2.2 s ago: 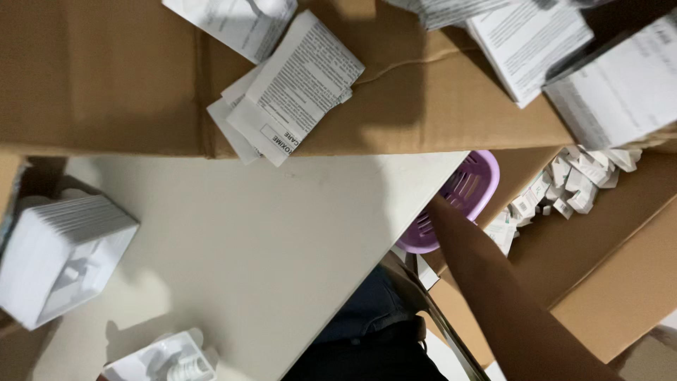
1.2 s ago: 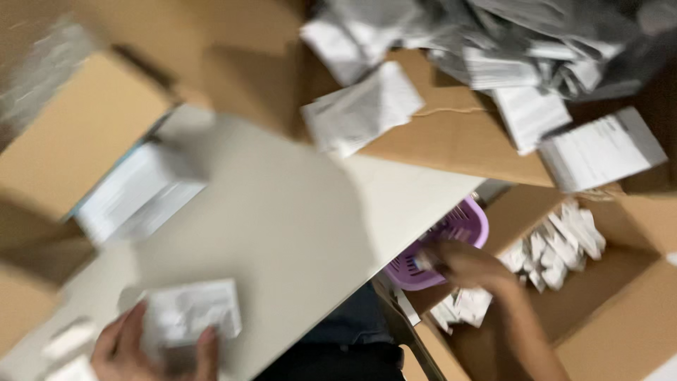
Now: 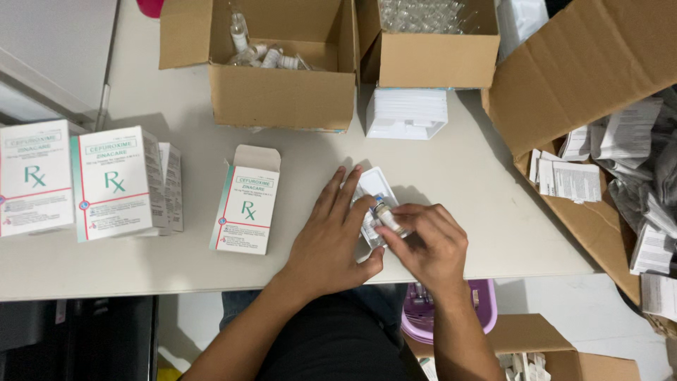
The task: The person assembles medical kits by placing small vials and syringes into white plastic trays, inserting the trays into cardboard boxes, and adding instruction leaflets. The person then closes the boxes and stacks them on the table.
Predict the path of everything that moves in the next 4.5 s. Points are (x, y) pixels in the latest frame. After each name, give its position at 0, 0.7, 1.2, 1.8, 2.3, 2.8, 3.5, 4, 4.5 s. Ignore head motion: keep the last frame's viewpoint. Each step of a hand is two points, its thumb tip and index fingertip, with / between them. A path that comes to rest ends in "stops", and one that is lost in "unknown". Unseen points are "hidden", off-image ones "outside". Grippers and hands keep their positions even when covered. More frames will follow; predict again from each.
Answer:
left hand: (376, 250)/(370, 199) (374, 252)/(371, 202) (371, 254)/(368, 200) (368, 250)/(362, 197) (366, 253)/(369, 205) (369, 250)/(369, 210) (369, 250)/(369, 214) stops
right hand: (379, 228)/(396, 221) (400, 233)/(404, 213) (390, 239)/(391, 231) (392, 238)/(391, 229) (383, 243)/(385, 237) (387, 238)/(386, 229) (393, 242)/(384, 238) stops

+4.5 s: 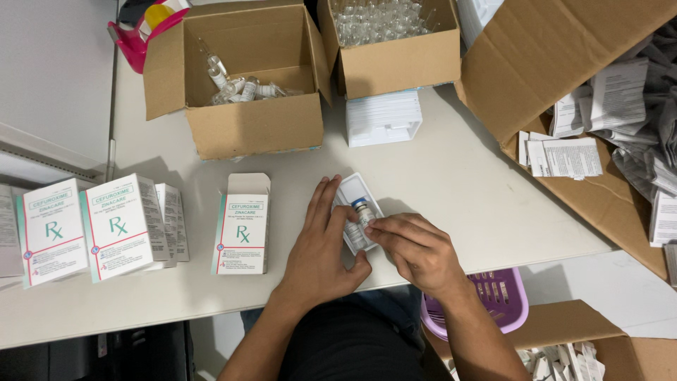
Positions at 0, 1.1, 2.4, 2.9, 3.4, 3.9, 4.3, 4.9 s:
blue-capped glass vial: (364, 214) (366, 209) (378, 213) stops
white plastic tray with ampoule: (358, 211) (359, 208) (379, 209) (374, 213) (374, 212) (373, 212) (377, 206) (377, 206)
folded instruction leaflet: (571, 158) (571, 158) (571, 158) (571, 158) (561, 156) (577, 192) (406, 215) (383, 215)
left hand: (359, 252)/(354, 218) (345, 223)/(337, 203) (355, 222)/(341, 192) (358, 223)/(338, 188) (360, 222)/(340, 189) (361, 222)/(341, 189) (396, 266)/(371, 216) (371, 234)/(365, 216)
right hand: (378, 238)/(372, 237) (378, 237)/(378, 229) (369, 260)/(372, 231) (508, 193)/(515, 178) (540, 184)/(573, 162) (620, 195)/(625, 189) (435, 203)/(439, 189) (400, 219)/(411, 192)

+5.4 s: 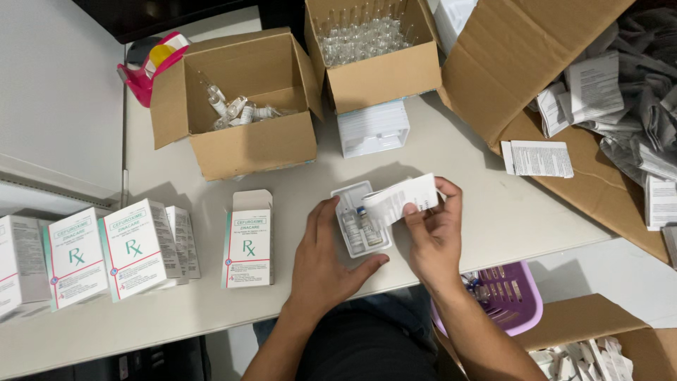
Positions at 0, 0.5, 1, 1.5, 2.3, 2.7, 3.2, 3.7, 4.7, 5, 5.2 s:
blue-capped glass vial: (369, 226) (359, 239) hidden hidden hidden hidden hidden hidden hidden hidden hidden
white plastic tray with ampoule: (361, 219) (357, 228) (358, 239) (344, 230) (341, 232) (342, 236) (359, 218) (382, 220) (370, 284) (378, 283) (380, 251)
folded instruction leaflet: (401, 201) (398, 206) (365, 224) (346, 223) (340, 230) (344, 234) (362, 216) (385, 219) (373, 281) (380, 280) (383, 249)
white Rx medicine carton: (249, 244) (249, 244) (249, 244) (249, 244) (249, 244) (249, 244) (246, 238) (296, 260) (308, 270) (309, 269) (310, 264)
left hand: (386, 259)/(336, 197) (369, 257)/(343, 200) (365, 250)/(345, 213) (348, 250)/(332, 236) (329, 248)/(324, 243) (327, 245)/(323, 238) (277, 254)/(218, 221) (305, 289)/(276, 230) (313, 301)/(303, 241) (315, 301)/(306, 240) (318, 297)/(304, 230)
right hand: (408, 205)/(427, 180) (406, 209)/(434, 179) (378, 225)/(377, 209) (374, 229)/(369, 208) (344, 259)/(336, 241) (341, 261)/(337, 242) (355, 238)/(357, 218) (381, 242)/(379, 218) (379, 310)/(362, 292) (387, 309)/(372, 290) (380, 279)/(372, 258)

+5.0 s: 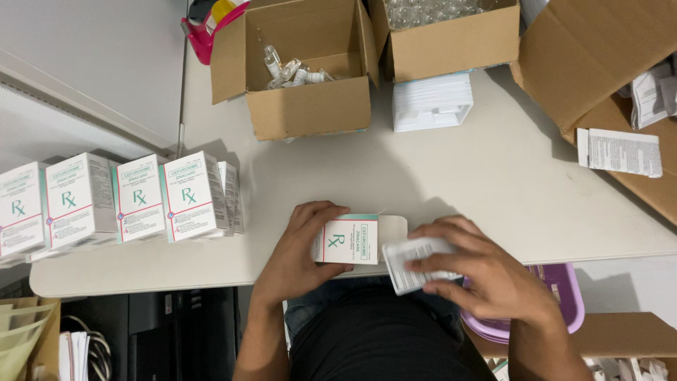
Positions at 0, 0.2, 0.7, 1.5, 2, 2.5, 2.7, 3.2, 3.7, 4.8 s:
white plastic tray with ampoule: (422, 265) (429, 232) (413, 224) (414, 243) (415, 243) (438, 240) (460, 230) (417, 234) (411, 242) hidden
folded instruction leaflet: (423, 262) (430, 231) (414, 223) (414, 242) (415, 242) (440, 239) (461, 229) (418, 232) (411, 240) hidden
white Rx medicine carton: (348, 240) (349, 236) (349, 234) (351, 237) (355, 240) (356, 237) (357, 236) (354, 238) (351, 241) (374, 226)
left hand: (351, 273)/(348, 211) (354, 269)/(348, 201) (374, 265)/(361, 207) (373, 264)/(362, 212) (377, 269)/(370, 217) (381, 267)/(366, 212) (383, 268)/(366, 213) (377, 266)/(365, 212) (373, 271)/(360, 212) (403, 250)/(369, 195)
right hand: (425, 293)/(412, 271) (421, 261)/(415, 238) (402, 250)/(401, 226) (409, 273)/(400, 249) (407, 271)/(400, 250) (434, 269)/(426, 246) (457, 258)/(448, 232) (410, 264)/(405, 237) (402, 269)/(395, 245) (412, 222)/(418, 211)

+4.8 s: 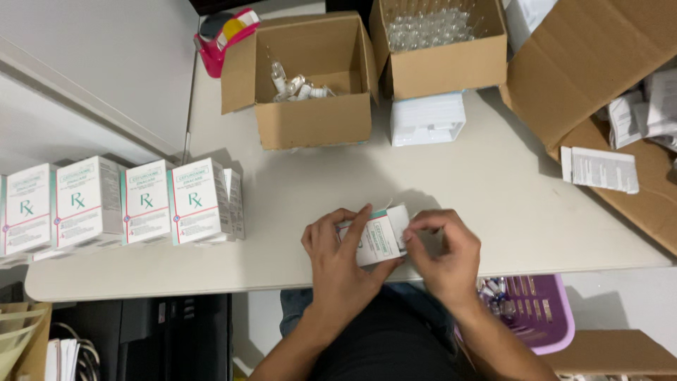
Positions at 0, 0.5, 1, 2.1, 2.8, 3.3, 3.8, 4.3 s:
white Rx medicine carton: (372, 238) (385, 233) (402, 226) (403, 231) (407, 232) (406, 231) (404, 230) (401, 228)
left hand: (401, 261)/(369, 207) (411, 249)/(353, 218) (398, 249)/(366, 226) (381, 246)/(381, 224) (384, 252)/(384, 231) (383, 251)/(383, 229) (382, 245)/(381, 227) (381, 243)/(382, 226)
right hand: (409, 235)/(415, 224) (412, 252)/(426, 235) (420, 239)/(417, 234) (420, 245)/(435, 222) (417, 244)/(419, 229) (420, 241)/(419, 228) (417, 240)/(420, 230) (414, 237)/(417, 228)

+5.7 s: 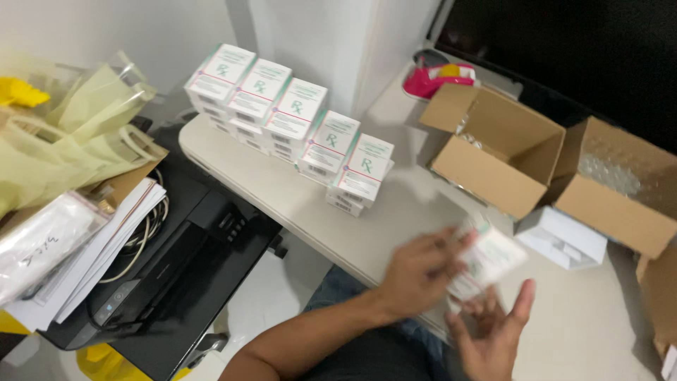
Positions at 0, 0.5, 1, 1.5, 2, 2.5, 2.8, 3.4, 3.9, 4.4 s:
white Rx medicine carton: (484, 259) (332, 134) (291, 122) (291, 122) (291, 122) (291, 122) hidden hidden hidden hidden
left hand: (467, 264)/(473, 228) (325, 133)/(324, 116) (521, 317)/(538, 299) (544, 363)/(565, 289) (567, 372)/(564, 294) (552, 377)/(564, 303) outside/(606, 331) outside outside outside
right hand: (451, 311)/(533, 281) (448, 311)/(497, 277) (488, 299)/(479, 277) (530, 316)/(553, 287) (536, 313)/(555, 293) (545, 321)/(564, 305) (553, 338)/(574, 329) outside outside outside

